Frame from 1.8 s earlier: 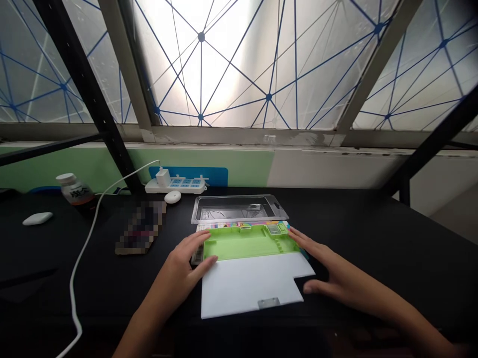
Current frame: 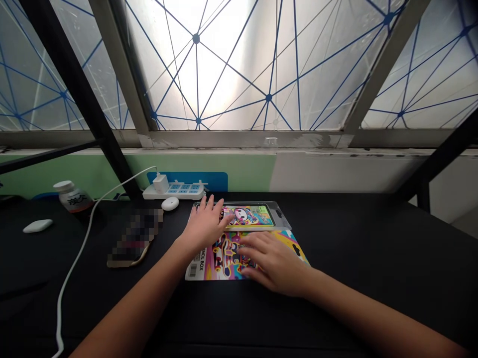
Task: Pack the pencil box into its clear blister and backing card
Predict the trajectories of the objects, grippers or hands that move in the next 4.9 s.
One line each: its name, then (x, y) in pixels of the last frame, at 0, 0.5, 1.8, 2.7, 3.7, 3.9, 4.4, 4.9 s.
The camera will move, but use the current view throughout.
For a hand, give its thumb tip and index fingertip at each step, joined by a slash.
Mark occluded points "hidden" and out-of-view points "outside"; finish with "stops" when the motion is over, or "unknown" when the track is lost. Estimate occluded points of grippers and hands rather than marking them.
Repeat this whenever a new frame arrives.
green cartoon pencil box: (238, 216) (222, 214) (224, 227) (244, 233) hidden hidden hidden (244, 208)
clear plastic blister: (242, 215) (225, 213) (227, 228) (247, 232) hidden hidden hidden (243, 205)
colorful printed backing card: (245, 256) (256, 262) (311, 237) (310, 243) (247, 230) (248, 230) (248, 234) (242, 218)
left hand: (232, 215)/(222, 201) (214, 213)/(208, 200) (219, 222)/(217, 211) (237, 216)/(239, 212) (192, 193)/(202, 193) (202, 208)/(202, 195) (208, 209)/(202, 193) (192, 188)/(203, 200)
right hand: (243, 271)/(234, 250) (252, 252)/(252, 245) (279, 218)/(283, 220) (273, 221)/(275, 222) (209, 222)/(215, 209) (242, 216)/(244, 203) (274, 224)/(276, 221) (282, 218)/(295, 217)

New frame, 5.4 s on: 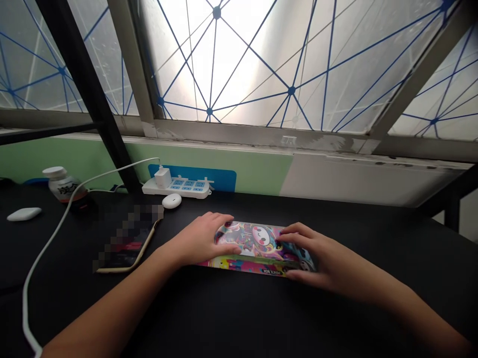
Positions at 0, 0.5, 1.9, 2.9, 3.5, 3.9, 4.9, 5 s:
green cartoon pencil box: (252, 244) (266, 235) hidden (236, 233) (236, 233) (249, 227) (253, 225) (261, 236)
clear plastic blister: (254, 246) (268, 236) hidden (254, 226) stops
colorful printed backing card: (254, 261) (277, 215) (280, 243) (397, 275) (276, 299) (265, 304) stops
left hand: (238, 250)/(237, 218) (246, 252)/(252, 213) (251, 267)/(240, 216) (232, 240)/(228, 215) (245, 235)/(242, 218) (239, 224)/(239, 215) (225, 229)/(228, 211) (226, 239)/(233, 224)
right hand: (290, 270)/(274, 239) (295, 236)/(295, 216) (291, 271)/(278, 243) (350, 261)/(322, 236) (208, 311)/(203, 272) (242, 250)/(243, 255) (285, 234)/(286, 227) (299, 247)/(296, 233)

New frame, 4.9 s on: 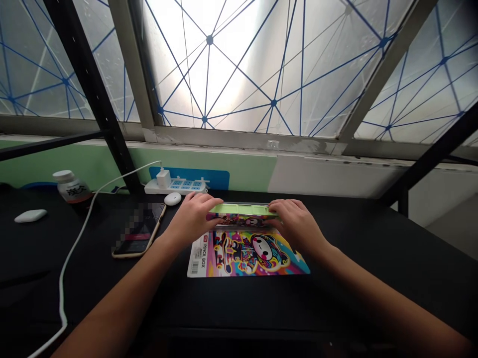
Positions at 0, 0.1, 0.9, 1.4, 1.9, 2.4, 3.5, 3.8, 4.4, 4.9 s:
green cartoon pencil box: (243, 214) (249, 220) (251, 258) (255, 263) (258, 262) (250, 258) (252, 256) (251, 252) (254, 228) (242, 217)
left hand: (221, 218)/(223, 204) (222, 224)/(227, 212) (208, 279)/(208, 237) (209, 284)/(204, 233) (211, 270)/(212, 259) (212, 279)/(207, 234) (206, 267)/(203, 236) (194, 254)/(201, 234) (225, 241)/(209, 203) (223, 218)/(213, 206)
right hand: (269, 220)/(269, 215) (278, 228)/(275, 218) (287, 273)/(277, 247) (295, 231)/(290, 231) (297, 252)/(293, 241) (249, 247)/(252, 243) (297, 292)/(289, 238) (297, 259)/(289, 236) (294, 247)/(301, 214) (259, 234)/(264, 212)

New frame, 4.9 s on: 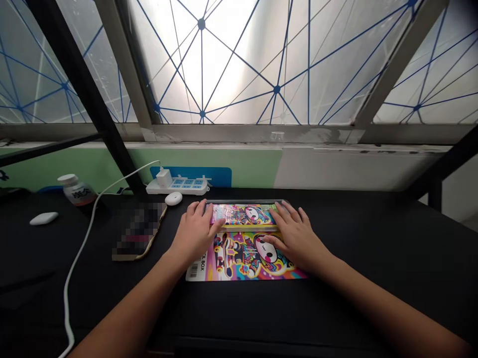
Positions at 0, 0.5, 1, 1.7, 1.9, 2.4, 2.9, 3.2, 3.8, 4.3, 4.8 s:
green cartoon pencil box: (243, 216) (244, 213) (228, 214) (225, 221) (228, 222) (232, 225) (233, 225) (240, 228) (248, 232) (222, 230) hidden
clear plastic blister: (244, 214) (246, 212) (223, 209) (221, 218) (225, 218) (235, 221) (240, 220) (246, 223) (246, 218) (204, 220) hidden
colorful printed backing card: (246, 256) (250, 255) (267, 261) (306, 233) (306, 232) (324, 234) (330, 231) (324, 236) (321, 240) (283, 235) (257, 234)
left hand: (222, 218)/(212, 205) (242, 209)/(234, 197) (220, 210)/(215, 199) (223, 215)/(221, 203) (224, 216)/(222, 203) (224, 217)/(223, 204) (224, 217)/(222, 204) (230, 220)/(227, 205) (218, 192)/(224, 191) (198, 187)/(217, 191) (213, 214)/(220, 193)
right hand: (262, 234)/(267, 210) (245, 302)/(232, 248) (256, 253)/(257, 238) (286, 212)/(300, 223) (284, 209)/(288, 215) (286, 214)/(289, 218) (291, 210)/(294, 212) (284, 213)/(288, 215) (281, 220)/(285, 221) (249, 225)/(253, 214) (253, 219)/(254, 210)

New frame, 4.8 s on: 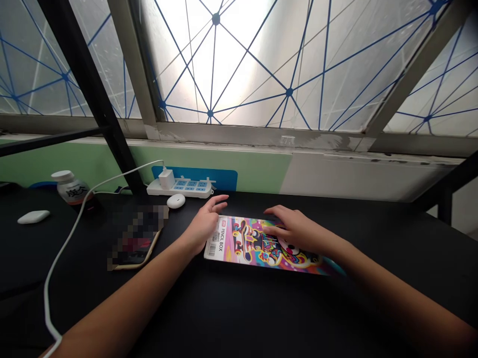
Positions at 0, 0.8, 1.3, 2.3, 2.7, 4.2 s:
green cartoon pencil box: hidden hidden (255, 229) (259, 238) hidden (243, 219)
colorful printed backing card: (269, 245) (269, 227) (258, 246) (264, 225) (271, 229) (355, 271)
left hand: (220, 221)/(227, 198) (217, 192)/(224, 199) (245, 243)/(242, 213) (235, 238)/(242, 227) (255, 251)/(246, 217) (239, 223)/(236, 209)
right hand: (263, 228)/(263, 217) (294, 223)/(306, 223) (283, 252)/(282, 252) (282, 245)/(270, 228) (266, 273)/(254, 232) (322, 273)/(285, 256)

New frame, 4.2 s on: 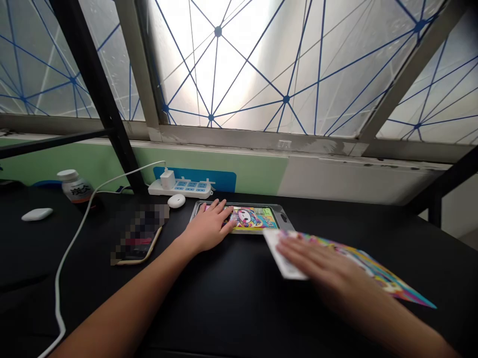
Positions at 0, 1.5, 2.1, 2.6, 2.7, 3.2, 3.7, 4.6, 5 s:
green cartoon pencil box: (240, 218) (249, 222) (251, 268) (254, 265) (253, 264) (269, 277) (263, 268) (254, 267) (258, 270)
colorful printed backing card: (340, 264) (256, 258) stops
left hand: (237, 222)/(234, 208) (233, 220)/(229, 201) (215, 285)/(226, 259) (215, 291)/(213, 236) (214, 289)/(210, 231) (214, 299)/(211, 233) (216, 275)/(216, 250) (217, 289)/(217, 232) (210, 261)/(221, 239)
right hand: (313, 268)/(278, 251) (266, 227)/(271, 214) (301, 285)/(290, 279) (293, 283)/(287, 262) (292, 281)/(285, 257) (307, 234)/(301, 237) (315, 301)/(307, 274) (253, 251)/(251, 250) (271, 275)/(262, 261)

